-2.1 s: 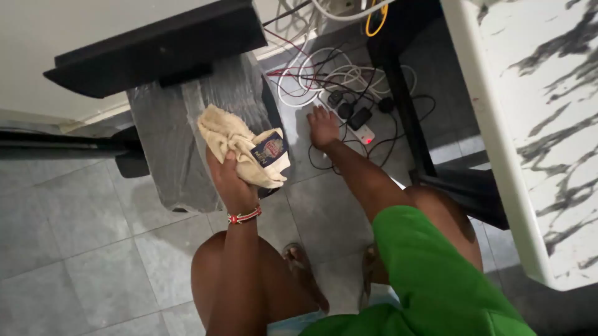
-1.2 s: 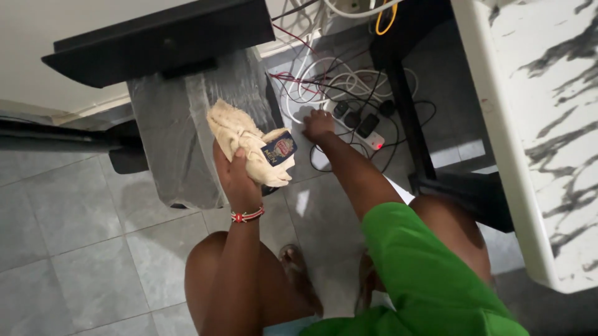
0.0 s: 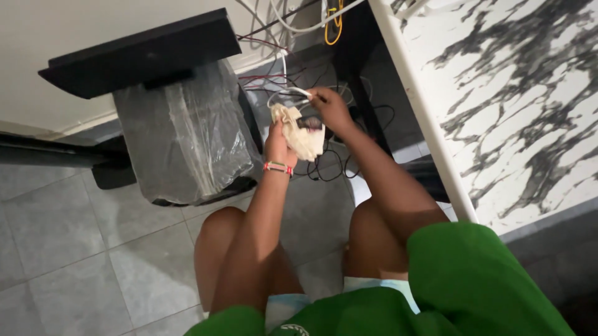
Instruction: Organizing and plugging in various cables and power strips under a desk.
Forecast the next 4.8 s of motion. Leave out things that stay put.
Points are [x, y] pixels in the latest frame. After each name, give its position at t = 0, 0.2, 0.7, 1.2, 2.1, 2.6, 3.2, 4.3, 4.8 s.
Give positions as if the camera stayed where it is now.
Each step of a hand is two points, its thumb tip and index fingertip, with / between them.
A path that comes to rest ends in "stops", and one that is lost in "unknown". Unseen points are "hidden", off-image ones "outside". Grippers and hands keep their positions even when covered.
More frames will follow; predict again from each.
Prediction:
beige cleaning cloth: [300, 132] [296, 116] [290, 110] [287, 118] [294, 138] [269, 100] [260, 77] [287, 124] [283, 119]
thick white cable: [299, 92] [304, 97] [307, 95] [296, 93] [286, 97] [248, 70] [239, 40] [274, 75] [281, 76]
left hand: [278, 119]/[285, 111] [273, 102]/[283, 93] [282, 93]/[294, 90] [291, 105]/[290, 100] [302, 133]/[297, 128] [273, 93]/[265, 89] [263, 65]/[257, 64] [292, 120]/[289, 113] [289, 120]/[286, 112]
right hand: [311, 97]/[307, 96] [309, 107]/[308, 108] [302, 110]/[302, 111] [299, 93]/[296, 100] [284, 81]/[281, 83] [292, 92]/[286, 90] [283, 97]/[280, 100] [277, 79]/[270, 82] [287, 60]/[276, 59]

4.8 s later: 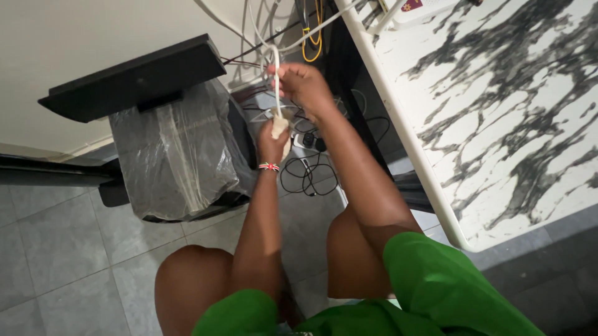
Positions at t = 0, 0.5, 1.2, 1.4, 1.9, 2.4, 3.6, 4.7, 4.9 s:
beige cleaning cloth: [281, 128] [258, 102] [276, 122] [280, 130] [277, 135] [262, 128] [274, 108] [279, 127] [274, 119]
thick white cable: [277, 86] [235, 66] [262, 69] [262, 73] [281, 82] [288, 135] [343, 73] [284, 164] [284, 159]
left hand: [288, 128]/[284, 121] [263, 102]/[257, 89] [284, 124]/[277, 110] [286, 131]/[282, 118] [280, 136]/[275, 125] [267, 129]/[258, 119] [280, 111]/[277, 100] [283, 114]/[281, 107] [260, 113]/[269, 108]
right hand: [280, 71]/[270, 71] [285, 91]/[279, 87] [261, 88]/[255, 92] [259, 85]/[257, 91] [280, 52]/[258, 73] [303, 93]/[298, 84] [279, 67]/[278, 64] [280, 103]/[273, 106] [295, 113]/[297, 118]

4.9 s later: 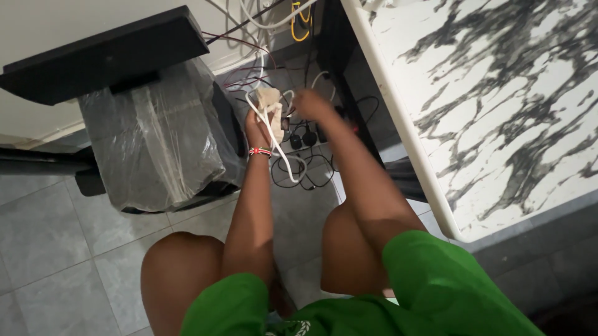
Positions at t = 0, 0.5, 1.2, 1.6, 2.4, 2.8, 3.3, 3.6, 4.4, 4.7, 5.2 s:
beige cleaning cloth: [271, 110] [270, 104] [272, 93] [281, 102] [292, 117] [278, 116] [290, 120] [286, 129] [279, 109] [276, 124] [269, 162]
thick white cable: [280, 152] [286, 144] [310, 118] [328, 116] [328, 124] [326, 123] [329, 115] [336, 109] [336, 113] [342, 104] [334, 109]
left hand: [256, 104]/[266, 99] [273, 103]/[269, 93] [273, 93]/[272, 82] [281, 103]/[278, 92] [295, 109]/[287, 95] [282, 104]/[267, 95] [293, 108]/[287, 100] [291, 128]/[287, 127] [285, 109]/[283, 107] [280, 125]/[275, 120] [274, 154]/[269, 152]
right hand: [292, 105]/[294, 109] [277, 103]/[281, 87] [275, 81]/[275, 75] [290, 81]/[287, 84] [280, 92]/[274, 98] [279, 89]/[274, 98] [284, 79]/[278, 90] [301, 64]/[288, 75] [291, 71]/[280, 82] [305, 61]/[294, 67] [287, 73]/[279, 81]

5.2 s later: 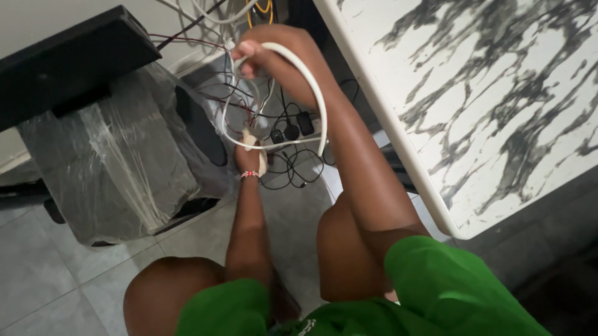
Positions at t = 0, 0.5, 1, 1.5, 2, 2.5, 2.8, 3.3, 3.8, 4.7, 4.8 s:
beige cleaning cloth: [254, 149] [254, 193] [247, 165] [255, 198] [291, 212] [255, 209] [276, 223] [286, 227] [285, 223] [282, 218] [279, 217]
thick white cable: [311, 84] [217, 183] [226, 194] [235, 200] [277, 199] [277, 189] [280, 180] [279, 183] [274, 177] [273, 165] [273, 164]
left hand: [258, 140]/[253, 138] [208, 184]/[209, 174] [226, 150]/[228, 138] [242, 173]/[243, 162] [298, 198]/[290, 176] [260, 190]/[246, 182] [292, 195]/[272, 201] [288, 198]/[283, 202] [283, 193]/[281, 198] [277, 187]/[274, 188] [274, 186]/[272, 186]
right hand: [246, 48]/[241, 59] [207, 195]/[200, 187] [248, 253]/[240, 230] [265, 168]/[260, 172] [271, 161]/[274, 161] [273, 161]/[270, 153] [265, 158]/[261, 153] [261, 163]/[255, 156] [246, 101]/[254, 80] [254, 58]/[263, 55] [254, 56]/[261, 53]

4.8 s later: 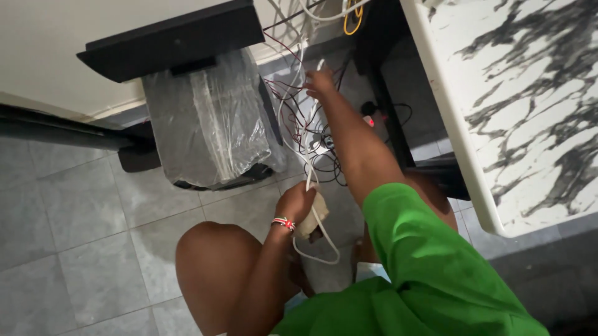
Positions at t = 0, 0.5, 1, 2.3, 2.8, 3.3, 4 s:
beige cleaning cloth: [313, 217] [303, 193] [298, 131] [294, 132] [317, 135] [318, 135] [309, 139]
thick white cable: [309, 170] [313, 166] [317, 176] [310, 152] [329, 115] [327, 113] [329, 110]
left hand: [314, 187]/[310, 189] [318, 180]/[299, 182] [299, 128]/[286, 114] [301, 117]/[301, 118] [314, 125]/[316, 116] [322, 142]/[319, 125] [309, 152]/[305, 134]
right hand: [306, 72]/[313, 71] [294, 84]/[295, 89] [308, 143]/[303, 138] [313, 145]/[316, 149] [326, 118]/[321, 126] [326, 114]/[324, 123] [335, 108]/[331, 116]

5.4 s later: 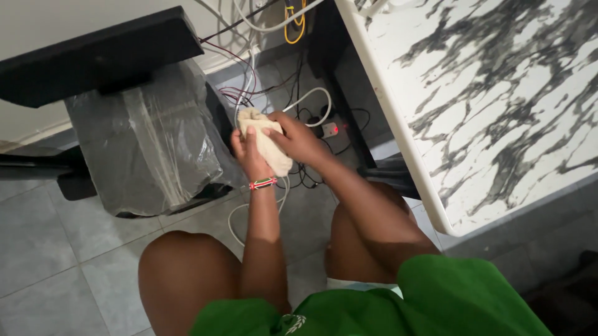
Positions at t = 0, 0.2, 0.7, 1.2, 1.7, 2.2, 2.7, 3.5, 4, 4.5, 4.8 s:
beige cleaning cloth: [266, 142] [273, 130] [271, 128] [262, 91] [257, 39] [262, 70] [253, 69] hidden hidden hidden hidden
left hand: [252, 131]/[247, 126] [266, 130]/[264, 117] [267, 117]/[260, 109] [253, 73]/[245, 69] [262, 50]/[254, 37] [282, 34]/[281, 29] [283, 41]/[277, 34] [282, 34]/[280, 34] [271, 42]/[267, 37] [270, 46]/[267, 42] [272, 35]/[271, 28]
right hand: [267, 132]/[267, 120] [272, 126]/[278, 113] [318, 139]/[325, 122] [306, 152]/[302, 132] [313, 150]/[308, 132] [311, 147]/[308, 129] [311, 140]/[307, 122] [306, 148]/[306, 132] [303, 152]/[304, 137] stops

